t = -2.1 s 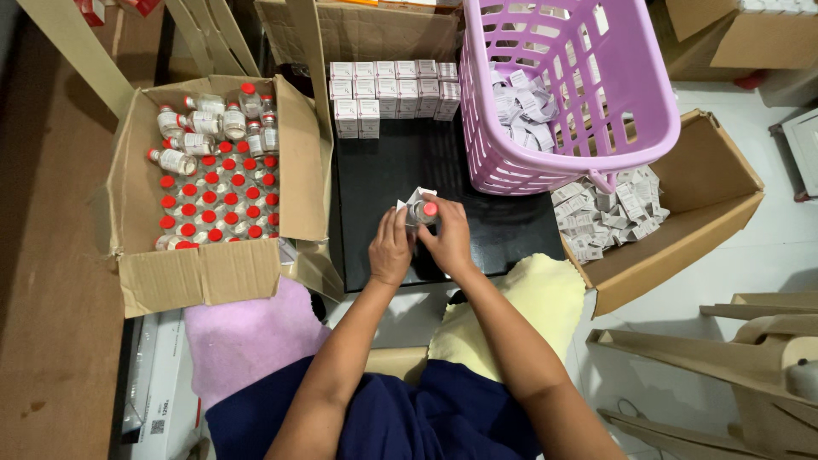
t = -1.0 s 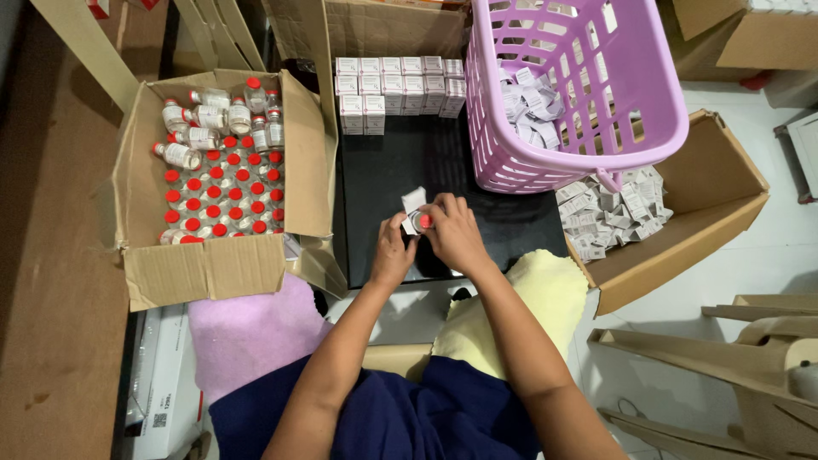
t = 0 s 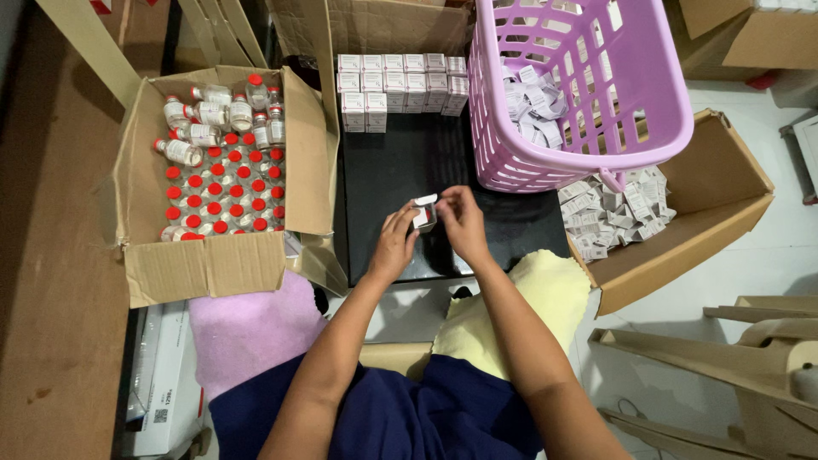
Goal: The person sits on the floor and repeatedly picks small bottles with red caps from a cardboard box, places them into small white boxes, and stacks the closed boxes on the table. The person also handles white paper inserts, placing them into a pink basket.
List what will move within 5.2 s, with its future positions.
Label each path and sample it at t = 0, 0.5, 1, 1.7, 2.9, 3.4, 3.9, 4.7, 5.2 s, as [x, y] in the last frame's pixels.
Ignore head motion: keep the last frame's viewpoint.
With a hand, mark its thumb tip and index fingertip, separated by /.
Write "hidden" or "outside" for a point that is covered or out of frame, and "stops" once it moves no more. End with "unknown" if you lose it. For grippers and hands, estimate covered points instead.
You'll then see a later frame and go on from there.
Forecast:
small white carton: [423, 213] [420, 216] [421, 212] [414, 140] [401, 108] stops
small red-capped glass bottle: [180, 152] [180, 152] [180, 152] [180, 152] hidden hidden [398, 172] [419, 218] [419, 218]
left hand: [416, 232]/[417, 210] [416, 232]/[411, 208] [414, 231]/[410, 206] [389, 156]/[397, 130] [219, 127]/[201, 107] [194, 126]/[171, 108] [407, 183]/[397, 159] [528, 240]/[536, 216] [576, 275]/[583, 266]
right hand: [436, 205]/[442, 196] [429, 213]/[430, 208] [425, 225]/[423, 218] [420, 151]/[420, 141] [307, 142]/[300, 127] [256, 181]/[249, 164] [413, 179]/[417, 165] [536, 218]/[536, 209] [586, 256]/[586, 258]

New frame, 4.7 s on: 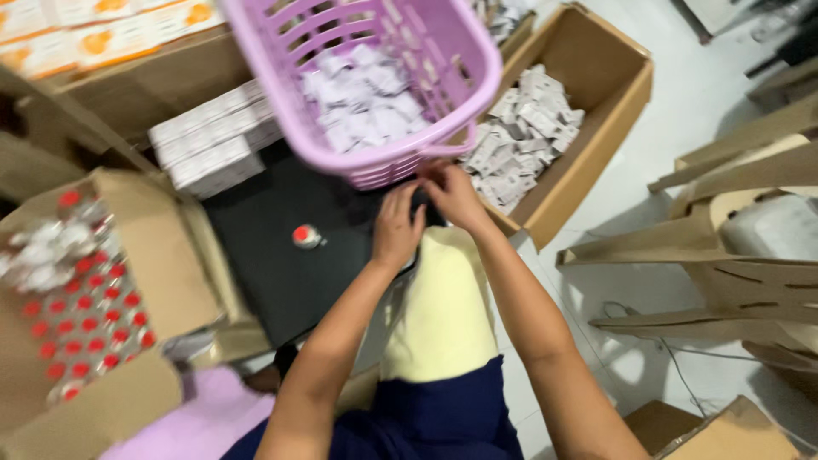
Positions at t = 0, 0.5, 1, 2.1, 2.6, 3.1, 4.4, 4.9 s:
small red-capped glass bottle: [307, 236] [307, 236] hidden hidden [290, 222] [262, 230] stops
small white carton: hidden hidden hidden [292, 245] [252, 244] [270, 244] [273, 257] [288, 248]
left hand: [422, 209]/[416, 183] [495, 211]/[498, 200] [482, 209]/[487, 202] [322, 308]/[249, 237] [273, 252]/[224, 235] [301, 249]/[259, 238] [301, 266]/[266, 238] [345, 302]/[285, 267]
right hand: [423, 181]/[420, 173] [508, 180]/[509, 181] [482, 210]/[482, 203] [322, 194]/[311, 195] [297, 233]/[295, 211] [283, 258]/[270, 247] [291, 271]/[279, 263] [314, 210]/[304, 213]

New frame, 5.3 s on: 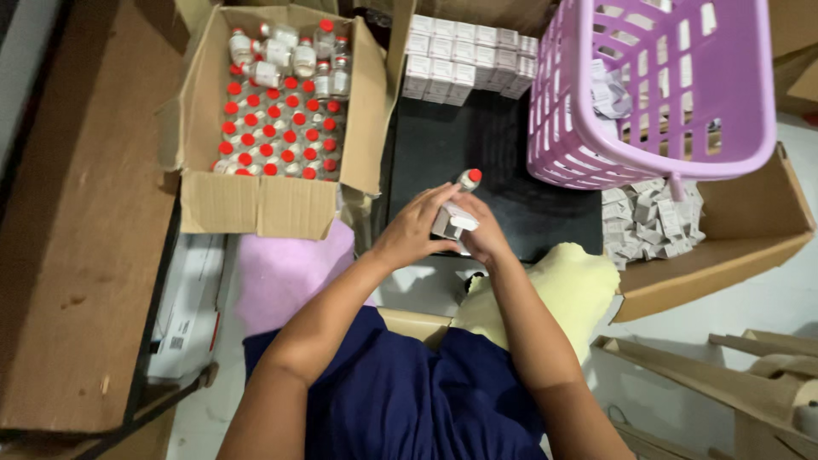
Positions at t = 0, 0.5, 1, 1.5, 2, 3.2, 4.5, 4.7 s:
small white carton: [454, 222] [429, 186] [443, 188] [443, 187] [442, 186] [470, 184] stops
pink plastic basket: [652, 89] [652, 89] [652, 89] [652, 89] [652, 89] [649, 117] [671, 91] [671, 91]
left hand: [457, 249]/[454, 188] [445, 204]/[415, 173] [448, 204]/[433, 173] [446, 209]/[427, 177] [441, 205]/[429, 186] [562, 236]/[564, 218] [495, 161]/[497, 151] [485, 173]/[487, 172]
right hand: [460, 198]/[448, 197] [490, 172]/[484, 174] [440, 190]/[444, 179] [476, 170]/[477, 170] [492, 168]/[493, 166] [584, 143]/[588, 143] [541, 179]/[551, 169] [525, 176]/[532, 165]

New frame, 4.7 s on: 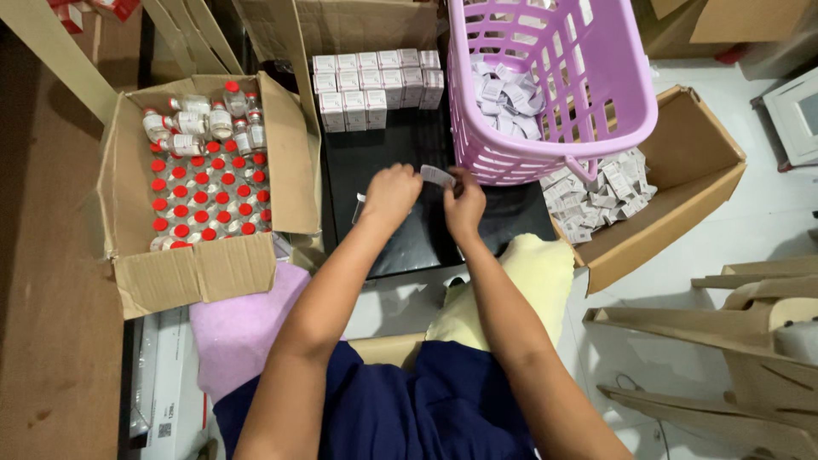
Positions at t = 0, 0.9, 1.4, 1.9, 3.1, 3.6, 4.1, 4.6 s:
small red-capped glass bottle: [399, 193] [417, 196] [436, 169] [447, 166] [390, 197] [391, 202] [382, 207] [389, 212]
small white carton: [359, 206] [359, 206] [359, 206] [359, 206] [372, 217] [371, 211] [371, 208] [379, 209]
folded white paper insert: [437, 176] [423, 195] [423, 168] [440, 168] [383, 201] [384, 205] hidden hidden
left hand: [409, 187]/[411, 187] [411, 193]/[413, 175] [424, 192]/[421, 157] [426, 187]/[429, 167] [397, 222]/[370, 203] [394, 222]/[365, 208] [393, 225]/[369, 207] [398, 226]/[376, 207]
right hand: [449, 183]/[452, 172] [409, 208]/[418, 185] [428, 183]/[429, 165] [437, 172]/[433, 165] [383, 208]/[389, 185] [386, 216]/[395, 189] [383, 224]/[386, 196] [394, 222]/[393, 202]

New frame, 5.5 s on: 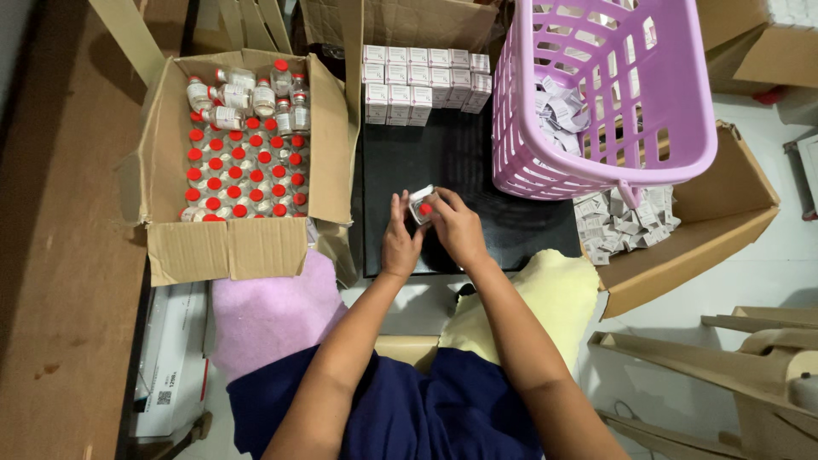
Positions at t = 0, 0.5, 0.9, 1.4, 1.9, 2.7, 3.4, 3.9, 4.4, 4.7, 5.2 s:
small white carton: [421, 207] [427, 207] [429, 200] [426, 204] [431, 202] [463, 106] [445, 111] stops
small red-capped glass bottle: [300, 114] [300, 114] [300, 114] [300, 114] [300, 114] [300, 114] [321, 113] [336, 113] [457, 205] [466, 206] [466, 206]
left hand: [424, 225]/[393, 195] [423, 218]/[420, 201] [424, 217]/[422, 189] [422, 217]/[413, 186] [423, 217]/[417, 186] [411, 139]/[408, 104] [281, 155]/[267, 125] [353, 147]/[336, 104] [458, 213]/[450, 190] [494, 243]/[489, 212] [593, 274]/[602, 268]
right hand: [430, 215]/[427, 202] [443, 201]/[447, 185] [434, 207]/[437, 179] [438, 211]/[434, 197] [431, 218]/[430, 208] [468, 113]/[465, 110] [314, 116]/[321, 103] [348, 122]/[350, 113] [459, 206]/[464, 193] [525, 241]/[534, 230] [603, 267]/[608, 266]

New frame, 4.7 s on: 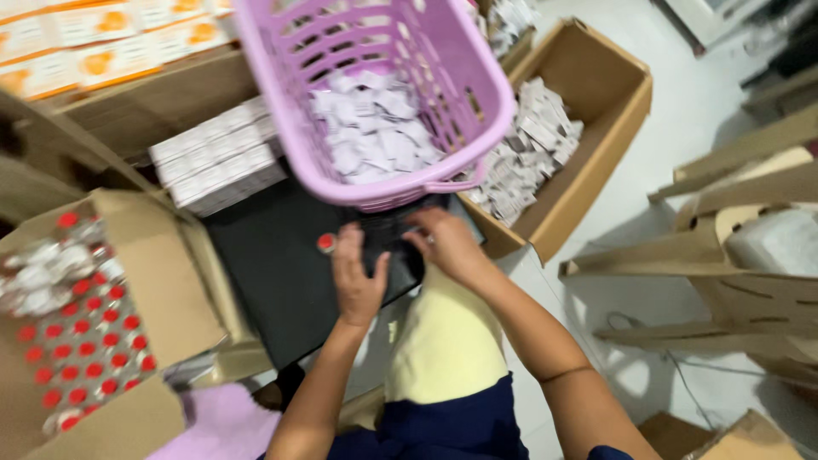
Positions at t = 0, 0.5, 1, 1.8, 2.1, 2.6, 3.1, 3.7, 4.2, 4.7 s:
small white carton: hidden hidden hidden [474, 239] [335, 259] [296, 274] [290, 263] [303, 264] [290, 276] [291, 274]
left hand: [384, 252]/[357, 230] [500, 215]/[505, 205] [501, 217]/[501, 203] [470, 263]/[457, 215] [355, 278]/[302, 246] [311, 289]/[272, 262] [312, 277]/[267, 258] [315, 284]/[286, 263] [313, 283]/[258, 258] [319, 285]/[259, 255]
right hand: [408, 236]/[411, 221] [517, 194]/[521, 190] [504, 203]/[508, 205] [502, 249]/[502, 242] [358, 231]/[351, 217] [324, 251]/[318, 238] [304, 269]/[302, 239] [313, 248]/[307, 237] [301, 276]/[291, 265] [307, 292]/[291, 278]

